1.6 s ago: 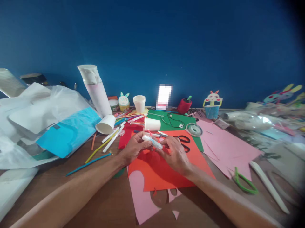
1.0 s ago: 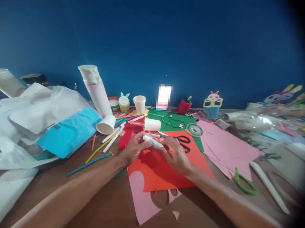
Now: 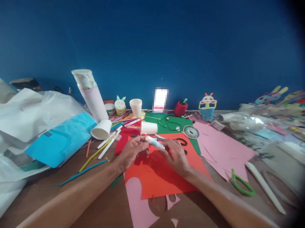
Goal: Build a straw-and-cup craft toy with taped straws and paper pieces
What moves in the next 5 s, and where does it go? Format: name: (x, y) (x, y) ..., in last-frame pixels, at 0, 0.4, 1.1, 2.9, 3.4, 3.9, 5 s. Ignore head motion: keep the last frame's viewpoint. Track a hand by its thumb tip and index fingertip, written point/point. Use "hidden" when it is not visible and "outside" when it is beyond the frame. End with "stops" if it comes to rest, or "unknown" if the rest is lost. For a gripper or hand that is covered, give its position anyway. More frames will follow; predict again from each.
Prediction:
white glue stick: (155, 142) (152, 145) (149, 143) (138, 138) (134, 132) (134, 134) (142, 140)
left hand: (150, 143)/(151, 139) (153, 148)/(153, 148) (149, 144)/(150, 141) (140, 140)/(138, 134) (136, 131)/(138, 135) (132, 133)/(138, 134) (140, 140)/(145, 140)
right hand: (160, 149)/(161, 148) (157, 151)/(160, 151) (162, 147)/(161, 147) (165, 140)/(163, 140) (164, 141)/(162, 140) (158, 148)/(155, 149) (154, 162)/(154, 148)

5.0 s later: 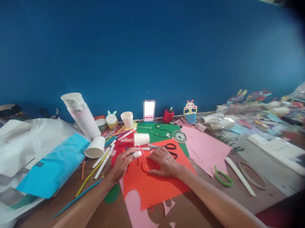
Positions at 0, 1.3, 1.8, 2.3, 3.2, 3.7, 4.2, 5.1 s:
white glue stick: (136, 155) (127, 148) (126, 168) (112, 162) (128, 166) (130, 167) (135, 167) (153, 135)
small white glue cap: (113, 153) (113, 153) (113, 153) (121, 156) (138, 161) hidden hidden hidden
left hand: (135, 156)/(139, 154) (127, 150)/(129, 144) (123, 170)/(126, 164) (112, 162)/(114, 160) (128, 168)/(129, 164) (130, 169)/(131, 165) (133, 169)/(133, 170) (132, 168)/(134, 161)
right hand: (150, 174)/(149, 160) (165, 142)/(163, 142) (147, 154)/(143, 155) (117, 155)/(114, 155) (138, 163)/(138, 159) (139, 165)/(138, 162) (140, 166)/(139, 163) (159, 137)/(160, 137)

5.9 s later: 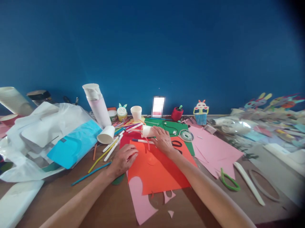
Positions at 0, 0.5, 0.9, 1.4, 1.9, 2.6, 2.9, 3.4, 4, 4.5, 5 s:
white paper cup with attached straws: (148, 131) (149, 128) (136, 143) (133, 146) (127, 147) (126, 151) stops
left hand: (136, 154)/(139, 153) (132, 148)/(134, 146) (117, 137)/(118, 131) (125, 141)/(128, 138) (122, 140)/(123, 138) (121, 142)/(123, 141) (122, 142)/(122, 142) stops
right hand: (153, 137)/(152, 128) (152, 137)/(151, 127) (144, 152)/(137, 142) (142, 155)/(136, 142) (149, 145)/(145, 144) (156, 148)/(153, 150) (155, 149)/(153, 151) (155, 155)/(153, 152) stops

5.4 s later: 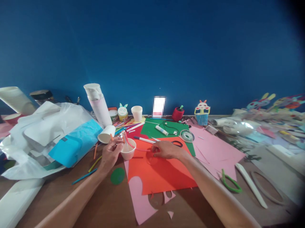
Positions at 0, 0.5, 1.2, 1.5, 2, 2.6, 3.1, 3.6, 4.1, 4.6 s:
white paper cup with attached straws: (128, 150) (128, 150) (131, 158) (134, 167) (138, 169) (138, 169) (140, 171) (141, 170) (140, 175) (140, 180)
red paper circle with drawn face: (152, 158) (152, 157) (151, 147) (149, 135) (145, 134) (145, 135) (144, 135) (142, 140) (140, 141) (136, 145)
left hand: (123, 144)/(123, 143) (123, 144)/(123, 143) (126, 145)/(127, 146) (132, 150)/(132, 154) (133, 150)/(135, 154) (133, 150)/(135, 154) (134, 151)/(135, 158) (135, 151)/(138, 151) (132, 147)/(135, 146) (142, 153)/(143, 147)
right hand: (155, 156)/(155, 153) (156, 155)/(156, 156) (156, 142)/(154, 142) (155, 135)/(154, 134) (153, 135)/(149, 134) (151, 135)/(152, 129) (149, 137)/(151, 139) (146, 140)/(148, 142) (144, 142)/(147, 144) (142, 144)/(145, 147)

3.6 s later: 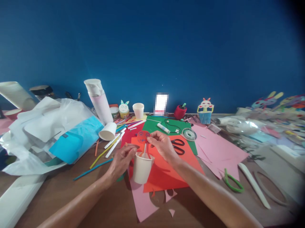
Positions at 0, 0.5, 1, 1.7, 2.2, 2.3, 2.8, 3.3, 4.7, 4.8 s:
white paper cup with attached straws: (142, 168) (141, 173) (142, 178) (140, 177) (142, 179) (142, 179) (142, 180) (142, 182) stops
red paper circle with drawn face: (143, 137) (142, 139) (138, 142) (143, 139) (142, 141) (142, 141) (141, 143) stops
left hand: (136, 149)/(139, 148) (134, 144)/(136, 143) (143, 151)/(145, 145) (143, 151)/(140, 150) (143, 151)/(142, 148) (143, 151)/(143, 148) stops
right hand: (148, 138)/(150, 140) (146, 140)/(148, 142) (144, 142)/(146, 145) (147, 140)/(150, 142) (146, 142)/(148, 145) (146, 142)/(148, 145) (146, 143)/(148, 144) (146, 143)/(148, 144) (145, 145)/(148, 146) (145, 145)/(148, 146)

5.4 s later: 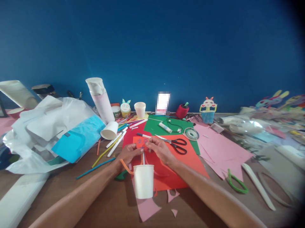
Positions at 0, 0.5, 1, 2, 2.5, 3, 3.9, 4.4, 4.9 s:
right hand: (147, 143)/(148, 147) (144, 146)/(147, 149) (145, 146)/(147, 148) (143, 148)/(147, 150) (144, 147)/(147, 149) (145, 147)/(146, 150) (144, 149)/(144, 150) (143, 150)/(143, 149) (143, 148)/(145, 150)

